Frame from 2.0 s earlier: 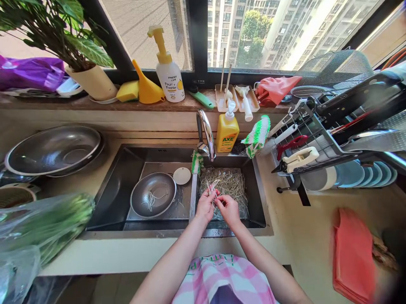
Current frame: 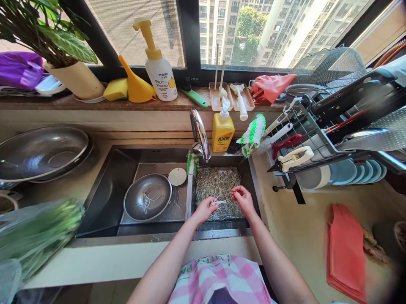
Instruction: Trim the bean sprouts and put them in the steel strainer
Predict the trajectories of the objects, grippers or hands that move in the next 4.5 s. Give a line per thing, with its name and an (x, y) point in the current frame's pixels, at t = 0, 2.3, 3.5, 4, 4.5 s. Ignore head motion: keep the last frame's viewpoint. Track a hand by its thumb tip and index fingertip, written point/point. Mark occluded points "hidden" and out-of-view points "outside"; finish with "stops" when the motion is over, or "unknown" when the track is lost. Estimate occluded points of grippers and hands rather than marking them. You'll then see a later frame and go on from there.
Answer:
small bunch of bean sprouts: (215, 204) (207, 206) (206, 200) (211, 195) (210, 205)
left hand: (220, 207)/(218, 206) (210, 202)/(212, 202) (210, 197)/(209, 186) (217, 205)/(214, 184) (214, 203)/(220, 191)
right hand: (233, 193)/(233, 192) (219, 208)/(214, 205) (222, 190)/(220, 192) (215, 195)/(212, 190) (217, 196)/(215, 197)

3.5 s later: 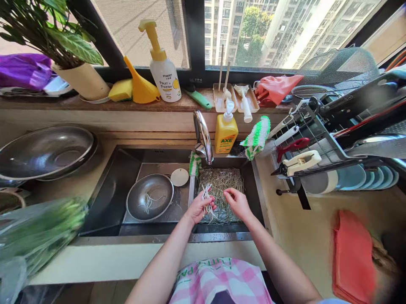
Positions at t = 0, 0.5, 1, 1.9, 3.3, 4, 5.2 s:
small bunch of bean sprouts: (208, 203) (213, 198) (212, 208) (212, 215) (212, 212) (205, 200) (207, 197)
left hand: (212, 199)/(211, 188) (219, 208)/(216, 186) (216, 206)/(223, 194) (221, 208)/(221, 207) (215, 204)/(222, 198) (201, 191)/(204, 185) (211, 192)/(205, 183)
right hand: (225, 193)/(222, 195) (218, 198)/(215, 192) (220, 199)/(218, 200) (217, 201)/(216, 203) (221, 205)/(219, 208) (218, 211)/(217, 212) (223, 206)/(222, 207)

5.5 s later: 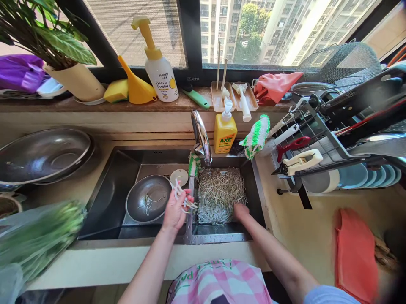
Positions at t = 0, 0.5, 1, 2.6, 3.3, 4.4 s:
small bunch of bean sprouts: (182, 198) (155, 196) stops
left hand: (187, 193)/(181, 183) (159, 195)/(149, 192) (205, 201)/(208, 195) (214, 227)/(219, 220) (216, 229)/(221, 222) (222, 198)/(220, 197)
right hand: (231, 205)/(230, 207) (216, 188)/(222, 186) (228, 188)/(230, 187) (222, 190)/(221, 189) (208, 197)/(212, 190) (234, 203)/(230, 201)

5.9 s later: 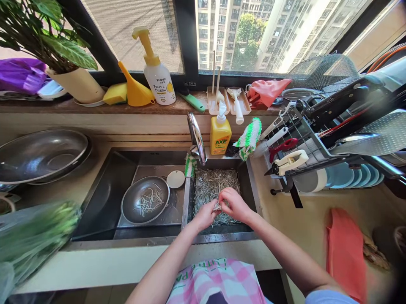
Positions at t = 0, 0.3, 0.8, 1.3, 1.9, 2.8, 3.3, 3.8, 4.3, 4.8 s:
handful of bean sprouts: (216, 207) (219, 208) (219, 208) (217, 206) (211, 205) (206, 203) stops
left hand: (221, 211)/(222, 207) (220, 215)/(220, 215) (220, 216)/(220, 215) (220, 213)/(218, 211) (217, 206)/(214, 210) (209, 199)/(213, 200) (206, 198)/(210, 197) (208, 197)/(212, 196) (209, 198)/(215, 197) (204, 194)/(208, 193)
right hand: (222, 201)/(221, 203) (228, 187)/(224, 189) (229, 191)/(229, 194) (230, 185)/(227, 186) (226, 187)/(224, 189) (232, 181)/(230, 183) (219, 203)/(218, 205) (228, 194)/(227, 192) (225, 195)/(224, 197) (230, 207)/(229, 210)

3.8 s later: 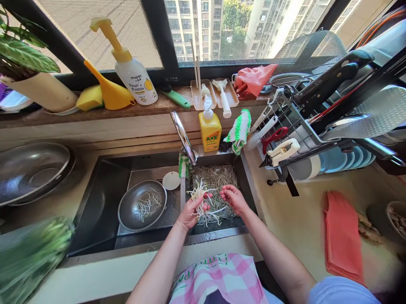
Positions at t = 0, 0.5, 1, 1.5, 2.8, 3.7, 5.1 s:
handful of bean sprouts: (202, 204) (203, 204) (200, 203) (199, 199) (197, 193) (199, 192) (196, 194)
left hand: (203, 197)/(207, 195) (204, 197)/(210, 195) (199, 194)/(203, 192) (197, 192)/(200, 191) (196, 187)/(196, 185) (207, 193)/(205, 189) (197, 190)/(196, 186)
right hand: (223, 191)/(223, 189) (221, 192)/(220, 194) (226, 204)/(226, 207) (227, 192)/(228, 194) (218, 205)/(218, 205) (213, 200)/(213, 203) (213, 206)/(210, 208)

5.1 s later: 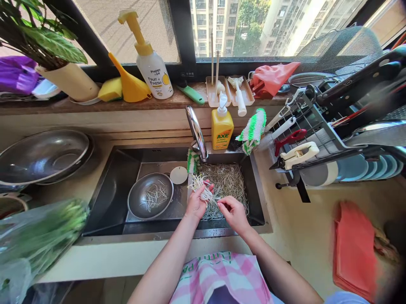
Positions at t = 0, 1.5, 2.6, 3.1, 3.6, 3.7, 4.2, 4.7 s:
handful of bean sprouts: (204, 190) (206, 189) (203, 186) (207, 192) (208, 192) (209, 190) (210, 189) (214, 190)
left hand: (206, 186)/(205, 182) (207, 185)/(206, 182) (199, 181)/(199, 178) (202, 185)/(202, 181) (208, 188)/(211, 184) (212, 190)/(214, 185) (219, 196)/(218, 188) (224, 200)/(220, 187)
right hand: (221, 203)/(218, 205) (220, 199)/(218, 200) (221, 198)/(219, 199) (218, 199)/(218, 200) (239, 192)/(237, 189) (233, 192)/(232, 190) (220, 196)/(219, 195) (218, 199)/(217, 201)

